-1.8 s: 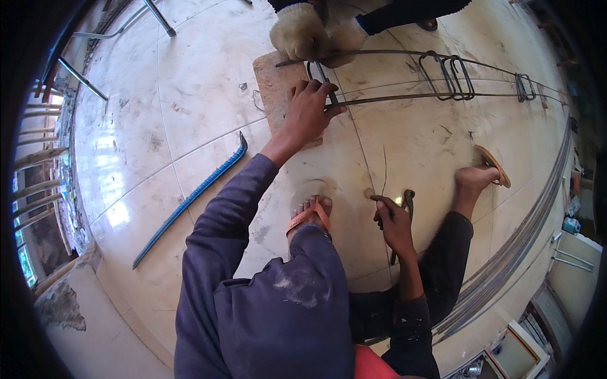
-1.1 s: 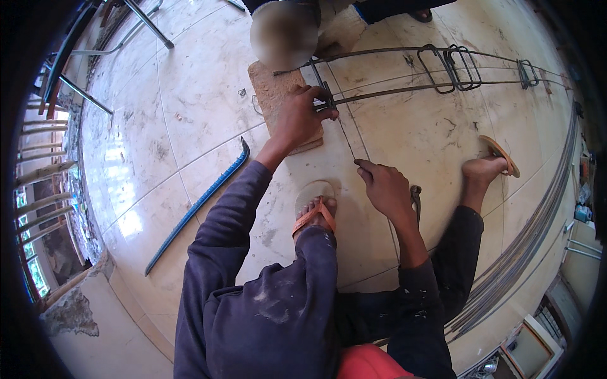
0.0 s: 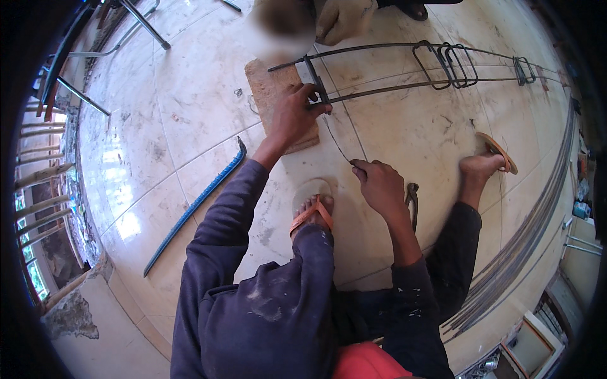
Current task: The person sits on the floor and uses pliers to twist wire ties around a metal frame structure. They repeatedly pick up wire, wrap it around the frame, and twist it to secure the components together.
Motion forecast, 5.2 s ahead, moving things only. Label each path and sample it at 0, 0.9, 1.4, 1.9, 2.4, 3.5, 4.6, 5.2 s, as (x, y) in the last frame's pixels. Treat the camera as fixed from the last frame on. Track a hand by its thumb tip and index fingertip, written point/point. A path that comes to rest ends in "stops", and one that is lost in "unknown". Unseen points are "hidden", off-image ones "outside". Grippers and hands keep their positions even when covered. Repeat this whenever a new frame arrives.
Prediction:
thin bent tie wire: (347, 158) (340, 127) (342, 127) (342, 131) (342, 149) (330, 146) (330, 162) (336, 160)
right hand: (359, 170)/(358, 163) (348, 135)/(349, 133) (349, 136)/(350, 133) (347, 140)/(349, 137) (342, 133)/(345, 127) (328, 139)/(340, 120) (332, 133)/(330, 129) (330, 113)/(333, 124)

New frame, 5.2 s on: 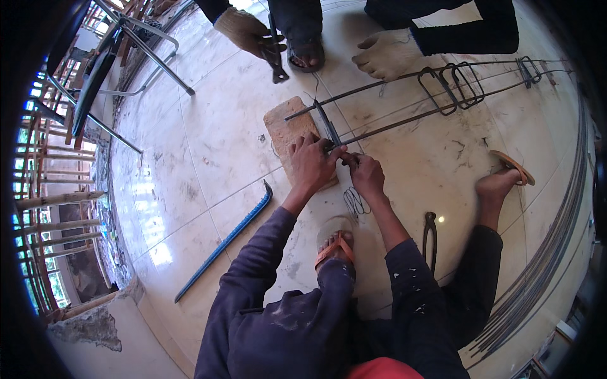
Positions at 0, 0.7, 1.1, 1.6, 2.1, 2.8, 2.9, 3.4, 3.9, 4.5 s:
thin bent tie wire: (353, 197) (362, 205) (377, 192) (379, 185) (382, 187) (376, 195) (377, 194) (376, 193) (383, 189) (391, 169)
left hand: (343, 149)/(328, 146) (344, 149)/(331, 146) (344, 147)/(333, 146) (346, 149)/(333, 145) (351, 158)/(335, 144) (345, 165)/(332, 147) (345, 163)/(335, 146) (343, 158)/(335, 145) (345, 157)/(336, 144) (347, 153)/(340, 144)
right hand: (344, 153)/(348, 163) (348, 177)/(351, 171) (355, 162)/(354, 161) (355, 154)/(357, 154) (354, 159)/(352, 144) (351, 163)/(340, 147) (351, 161)/(340, 146) (353, 162)/(339, 144) (353, 156)/(340, 147) (354, 150)/(348, 147)

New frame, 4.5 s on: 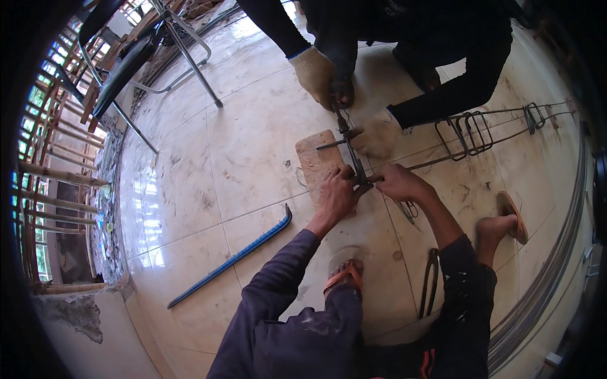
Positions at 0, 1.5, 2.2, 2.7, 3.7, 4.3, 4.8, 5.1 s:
thin bent tie wire: (406, 207) (389, 175) (391, 174) (392, 179) (396, 190) (395, 194) (387, 206) (385, 204)
left hand: (367, 188)/(362, 179) (365, 185)/(357, 184) (367, 184)/(360, 181) (369, 185)/(361, 179) (366, 187)/(355, 173) (365, 196)/(359, 167) (374, 195)/(360, 174) (375, 195)/(361, 173)
right hand: (376, 187)/(369, 183) (378, 196)/(378, 179) (371, 190)/(377, 183) (374, 199)/(375, 187) (373, 210)/(372, 191) (369, 221)/(370, 192) (423, 203)/(431, 190) (408, 185)/(412, 176)

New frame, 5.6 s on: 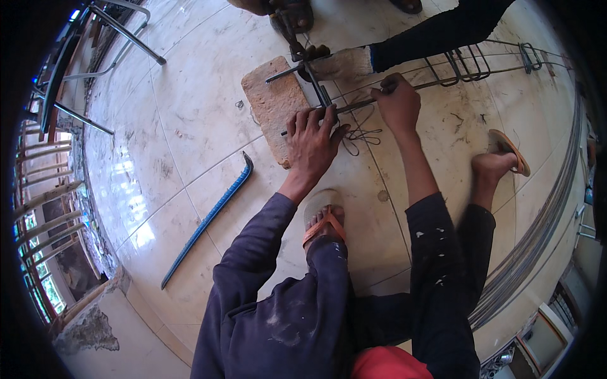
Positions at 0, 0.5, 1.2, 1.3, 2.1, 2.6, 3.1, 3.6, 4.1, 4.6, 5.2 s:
thin bent tie wire: (360, 133) (357, 131) (351, 136) (351, 136) (350, 139) (359, 151) (361, 147) (350, 162) (329, 168) (373, 137) (357, 134)
left hand: (345, 128)/(333, 106) (342, 126)/(332, 107) (341, 127)/(333, 107) (341, 128)/(333, 107) (340, 124)/(332, 109) (332, 127)/(335, 111) (327, 128)/(332, 117) (324, 118)/(327, 114) (319, 117)/(322, 107) (305, 131)/(311, 127) (324, 139)/(344, 138)
right hand: (374, 90)/(385, 84) (367, 117)/(373, 109) (367, 111)/(370, 107) (364, 115)/(364, 112) (397, 199)/(397, 199) (346, 122)/(350, 114) (345, 119)/(343, 114) (345, 130)/(341, 123) (332, 121)/(339, 130) (344, 113)/(339, 122) (382, 207)/(380, 207)

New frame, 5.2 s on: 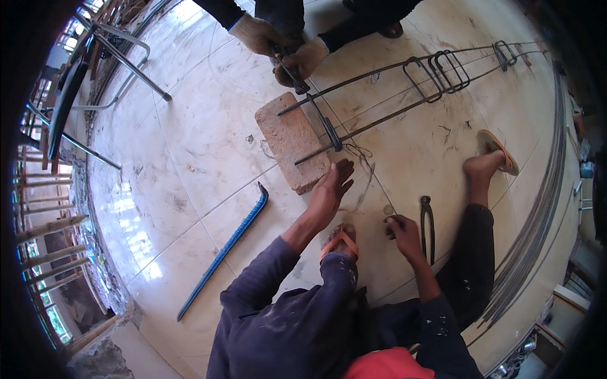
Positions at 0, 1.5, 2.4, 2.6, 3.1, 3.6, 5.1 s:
dark steel pincer pliers: (427, 227) (398, 199) (381, 165) (375, 171) (373, 177) (367, 186) (366, 197)
thin bent tie wire: (359, 156) (355, 184) (375, 197) (377, 210) (374, 214) (366, 210) (380, 143)
left hand: (331, 165)/(348, 162) (338, 149)/(349, 159) (370, 186)/(360, 164) (362, 185)/(354, 166) (352, 182)/(350, 163) (349, 190)/(350, 163) (353, 142)/(377, 155)
right hand: (388, 220)/(386, 221) (399, 211)/(394, 189) (403, 177)/(383, 151) (396, 183)/(382, 155) (386, 188)/(382, 164) (376, 192)/(374, 182) (372, 188)/(371, 198)

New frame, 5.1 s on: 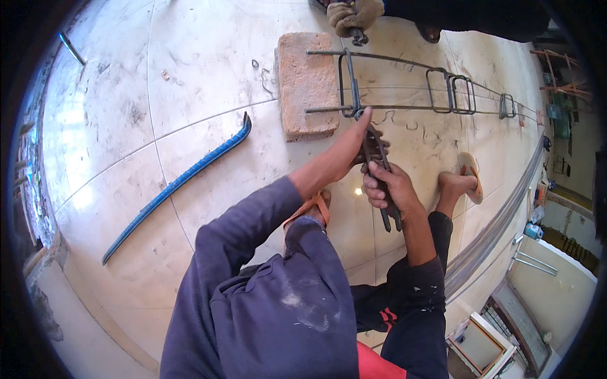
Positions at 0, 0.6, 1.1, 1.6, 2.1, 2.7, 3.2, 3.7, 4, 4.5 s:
dark steel pincer pliers: (378, 169) (373, 168) (371, 166) (382, 155) (343, 154) (338, 147) (337, 147) (336, 195) (399, 219) (451, 153)
thin bent tie wire: (398, 123) (408, 133) (400, 147) (405, 144) (405, 144) (405, 144) (405, 144) (405, 144) (405, 144) (388, 154)
left hand: (368, 110)/(382, 132) (365, 107)/(378, 123) (366, 112)/(370, 123) (353, 137)/(352, 138) (309, 110)/(307, 104) (308, 111)/(307, 106) (307, 112)/(307, 107) (310, 110)/(311, 104) (345, 130)/(353, 135) (369, 137)/(376, 140)
right hand: (373, 162)/(366, 171) (364, 169)/(363, 174) (366, 195)/(386, 170) (385, 175)/(395, 150) (349, 184)/(353, 155) (339, 170)/(345, 145) (338, 171)/(345, 149) (340, 219)/(338, 201) (403, 256)/(402, 234) (446, 196)/(447, 171)

